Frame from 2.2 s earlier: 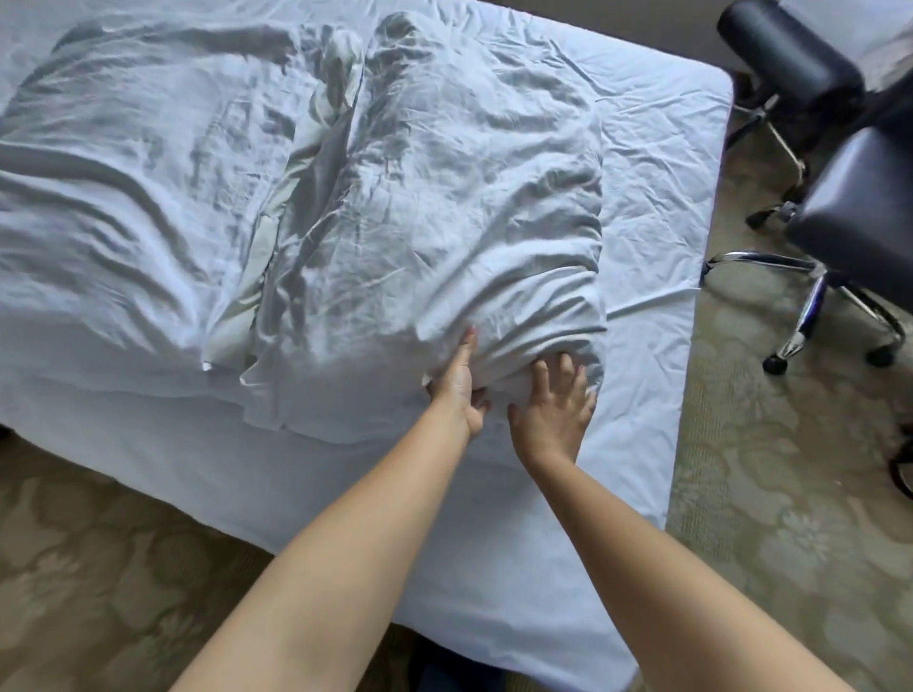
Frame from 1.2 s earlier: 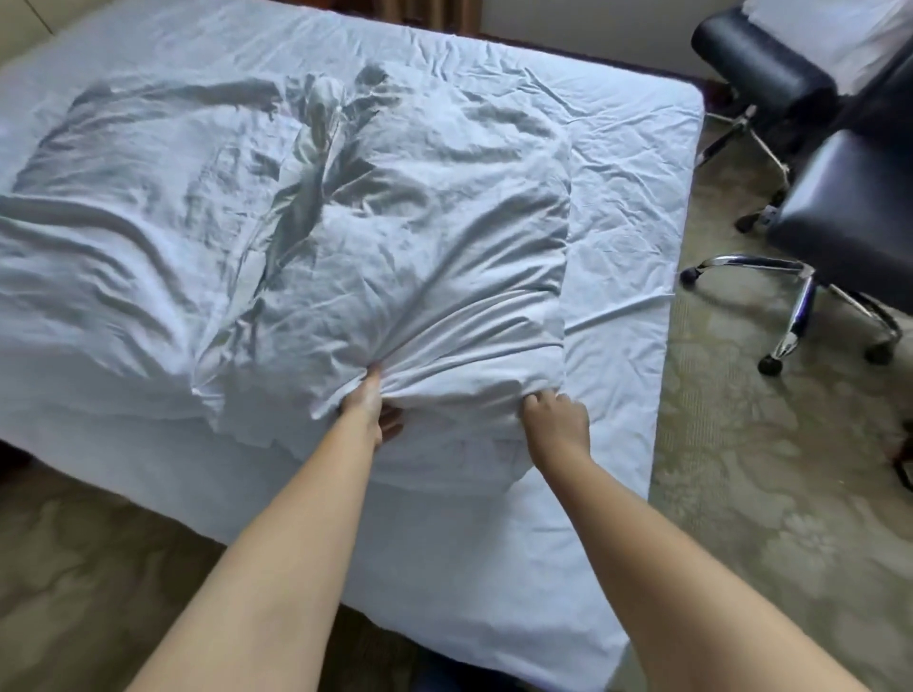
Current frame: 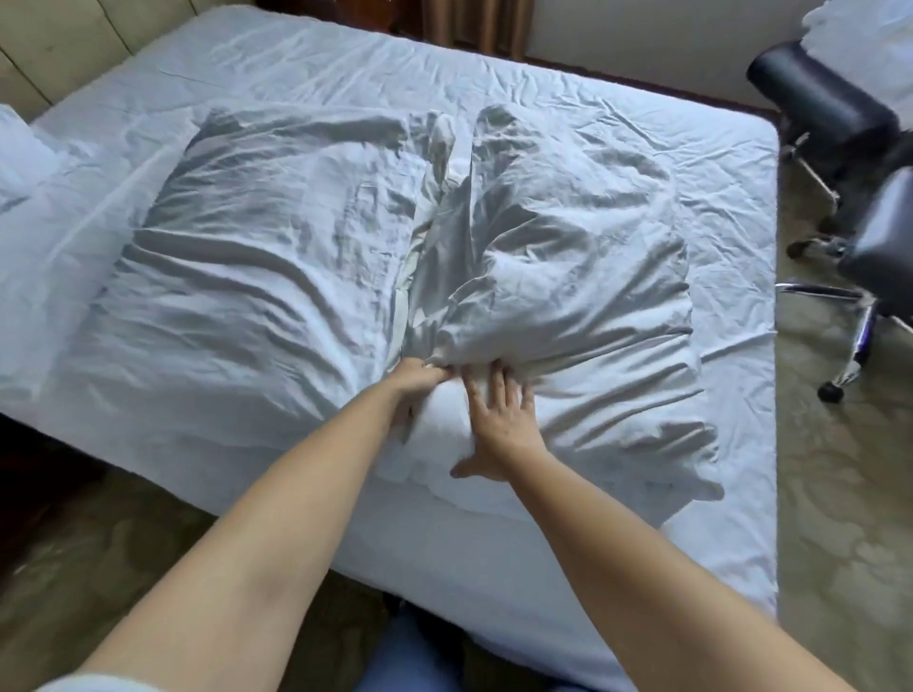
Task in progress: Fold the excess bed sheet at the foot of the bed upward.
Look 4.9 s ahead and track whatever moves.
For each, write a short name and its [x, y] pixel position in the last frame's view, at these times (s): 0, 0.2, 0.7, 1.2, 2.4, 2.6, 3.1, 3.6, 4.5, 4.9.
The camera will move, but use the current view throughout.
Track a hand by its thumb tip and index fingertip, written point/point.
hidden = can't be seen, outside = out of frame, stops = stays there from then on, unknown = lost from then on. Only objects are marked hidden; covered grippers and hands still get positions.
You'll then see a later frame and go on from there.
white folded duvet: [414, 285] [407, 280] [398, 290] [412, 281] [397, 270] [407, 268] [420, 262] [422, 269] [411, 271] [413, 279]
left hand: [454, 374]/[452, 380] [431, 328]/[432, 339] [427, 388]/[427, 391] [454, 426]/[457, 419] [402, 336]/[423, 332] [412, 306]/[421, 298] [455, 290]/[467, 299] [459, 268]/[460, 284] [435, 300]/[416, 319] [421, 316]/[422, 350]
right hand: [453, 469]/[472, 363] [491, 383]/[500, 354] [549, 352]/[555, 306] [520, 408]/[522, 386] [452, 319]/[468, 305] [452, 293]/[491, 261] [473, 245]/[470, 246] [458, 308]/[449, 310] [425, 384]/[440, 393] [470, 367]/[467, 366]

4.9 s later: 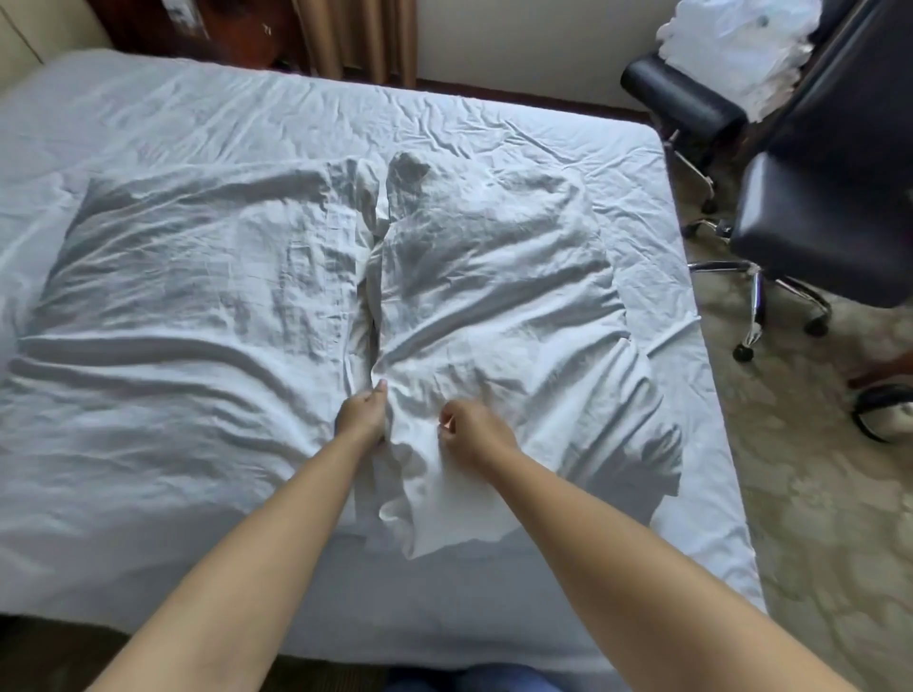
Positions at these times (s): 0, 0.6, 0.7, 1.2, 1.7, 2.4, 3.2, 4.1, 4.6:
white folded duvet: [368, 342] [360, 355] [362, 357] [366, 364] [380, 360] [363, 328] [368, 305] [375, 290] [365, 272]
left hand: [384, 378]/[390, 411] [402, 435]/[399, 472] [413, 448]/[411, 472] [428, 470]/[420, 481] [418, 493]/[383, 481] [344, 314]/[368, 308] [401, 226]/[383, 227] [425, 225]/[413, 229] [383, 159]/[377, 150]
right hand: [446, 423]/[441, 421] [455, 455]/[446, 449] [456, 452]/[450, 448] [473, 547]/[458, 470] [463, 488]/[443, 469] [398, 283]/[410, 267] [427, 213]/[423, 224] [442, 208]/[434, 224] [394, 176]/[394, 198]

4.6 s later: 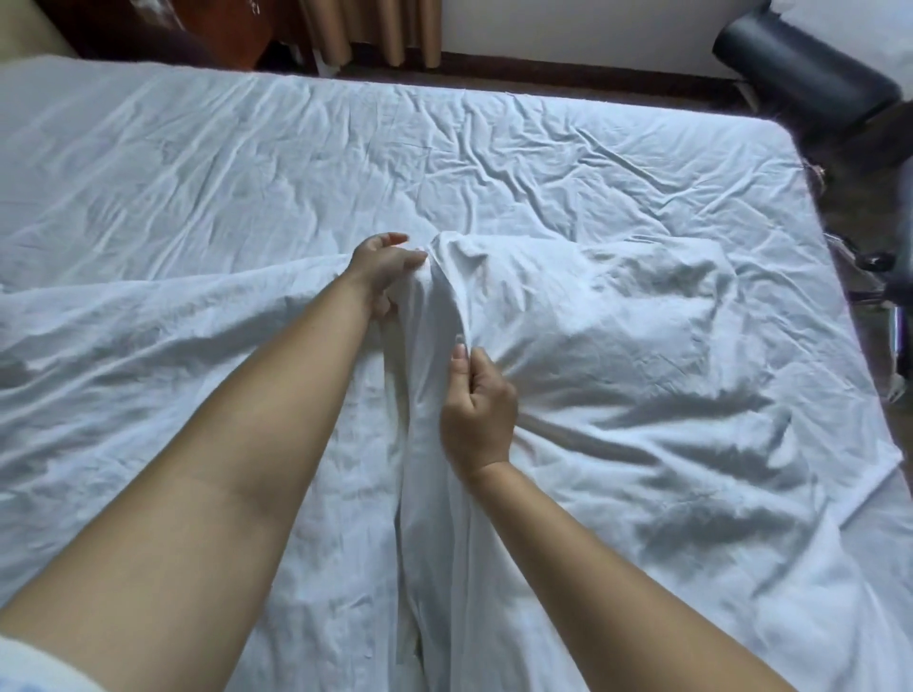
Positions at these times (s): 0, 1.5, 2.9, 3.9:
white folded duvet: [407, 478] [429, 629] [244, 662] [200, 612]
left hand: [424, 259]/[414, 243] [472, 552]/[461, 573] outside outside
right hand: [458, 345]/[458, 383] [528, 650]/[510, 620] [6, 680]/[34, 591] [2, 655]/[36, 566]

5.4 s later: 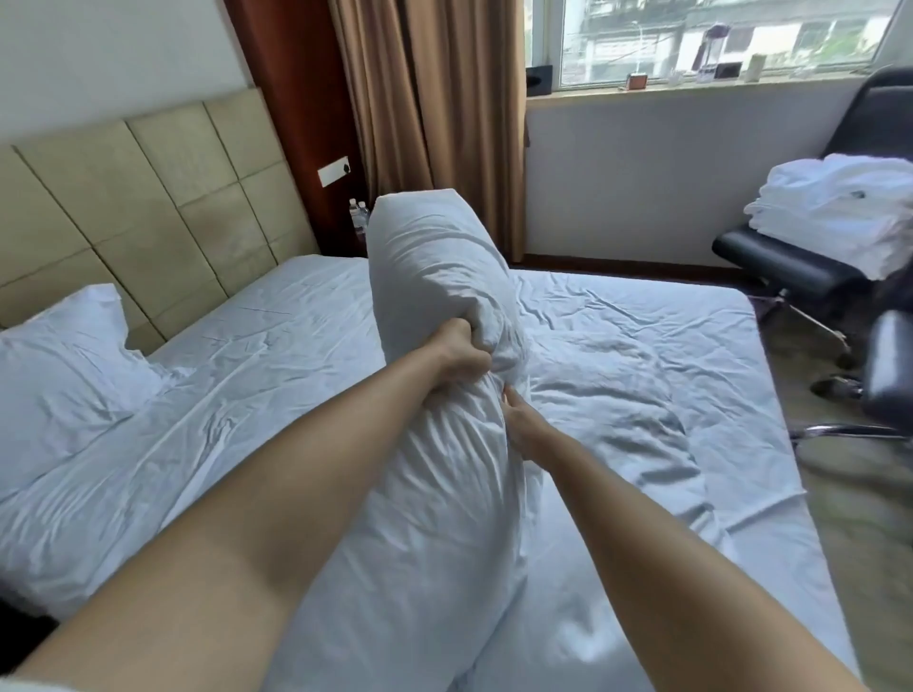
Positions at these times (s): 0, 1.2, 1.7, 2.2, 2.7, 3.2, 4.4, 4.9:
white folded duvet: [478, 442] [670, 490] [744, 457] [702, 450] [694, 359] outside [712, 381] [830, 388]
left hand: [485, 361]/[479, 353] [618, 481]/[605, 451] [699, 640]/[614, 503] [678, 610]/[602, 500] [605, 486]/[581, 474] [739, 390]/[707, 368] [768, 541]/[707, 521] [776, 654]/[700, 615]
right hand: [485, 396]/[493, 380] [652, 533]/[674, 484] [659, 518]/[659, 429] [699, 512]/[615, 465] [618, 429]/[614, 424] [692, 336]/[704, 319] [726, 468]/[706, 484] [740, 499]/[695, 516]

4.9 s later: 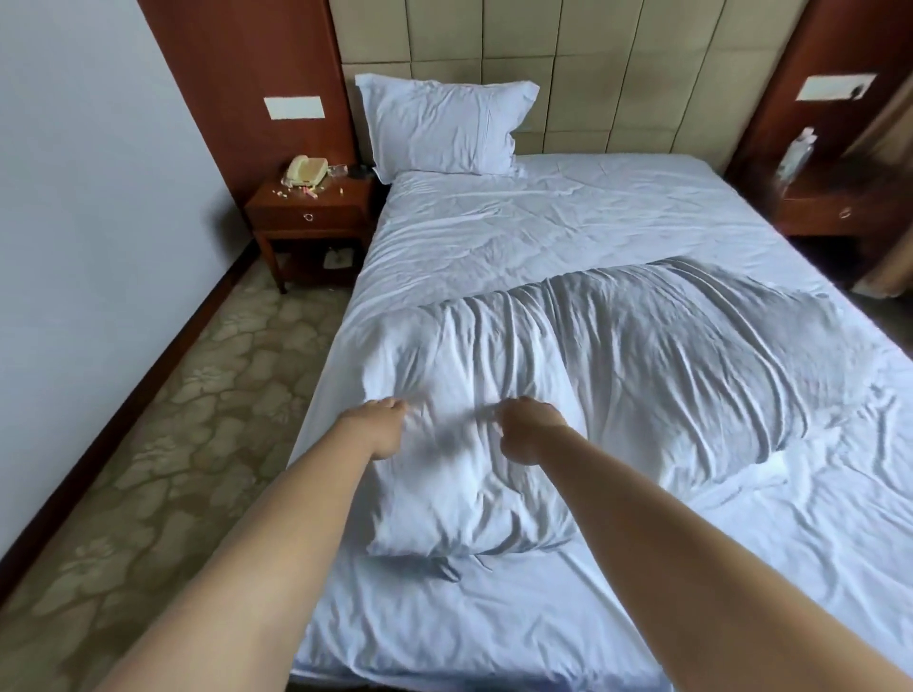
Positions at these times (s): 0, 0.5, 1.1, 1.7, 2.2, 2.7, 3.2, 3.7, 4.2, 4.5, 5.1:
white folded duvet: [599, 392] [532, 390] [517, 372] [470, 333] [502, 352] [494, 365] [468, 338] [489, 352] [488, 353] [477, 356] [486, 352]
left hand: [388, 424]/[408, 397] [337, 404]/[379, 386] [335, 359]/[376, 339] [383, 351]/[417, 305] [383, 365]/[387, 364] [380, 394]/[385, 392] [385, 341]/[391, 343] [381, 362]/[377, 364] [382, 368]/[389, 368] [390, 367]/[388, 364] [396, 369]/[392, 357]
right hand: [514, 431]/[491, 408] [379, 423]/[413, 374] [363, 398]/[397, 328] [402, 326]/[413, 317] [368, 395]/[406, 341] [395, 391]/[421, 356] [399, 327]/[410, 316] [375, 353]/[391, 358] [395, 381]/[411, 353] [397, 360]/[413, 340] [391, 355]/[409, 344]

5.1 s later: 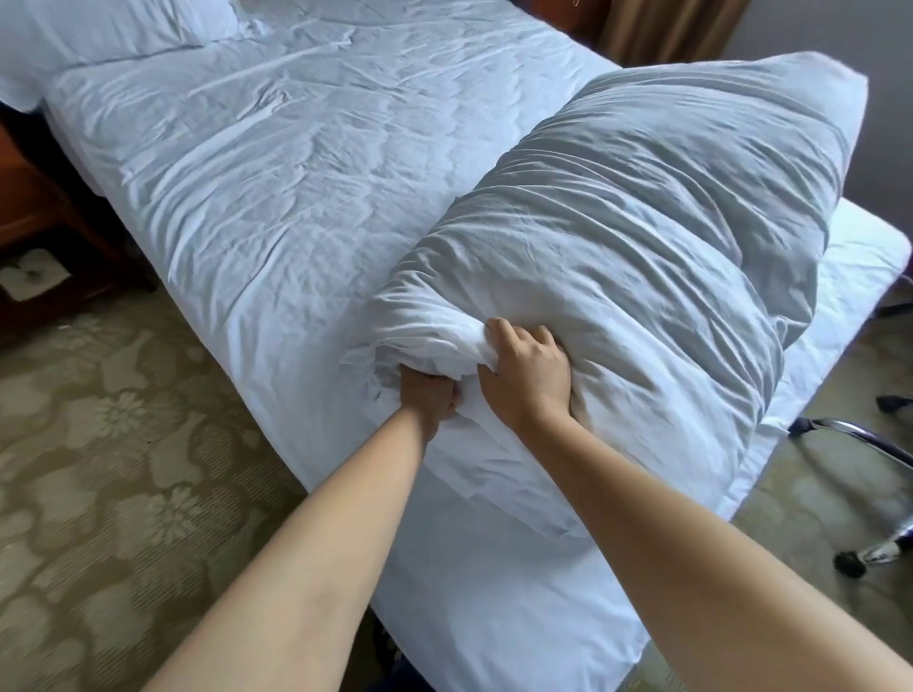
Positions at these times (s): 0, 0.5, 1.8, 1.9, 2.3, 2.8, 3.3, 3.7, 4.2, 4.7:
white folded duvet: [628, 278] [624, 272] [625, 285] [627, 281] [653, 286] [723, 312] [711, 343] [770, 309] outside [786, 310]
left hand: [450, 371]/[441, 360] [418, 365]/[424, 358] [364, 331]/[374, 326] [380, 352]/[387, 340] [465, 402]/[470, 397] [584, 468]/[598, 453] [641, 565]/[639, 508] [711, 503]/[702, 425] [846, 359]/[784, 350] [676, 577]/[682, 543]
right hand: [487, 359]/[492, 329] [484, 338]/[491, 308] [557, 449]/[534, 388] [545, 477]/[521, 392] [581, 482]/[538, 401] [645, 515]/[638, 431] [711, 548]/[662, 467] [693, 469]/[696, 361] [785, 323]/[762, 295] [724, 494]/[675, 474]

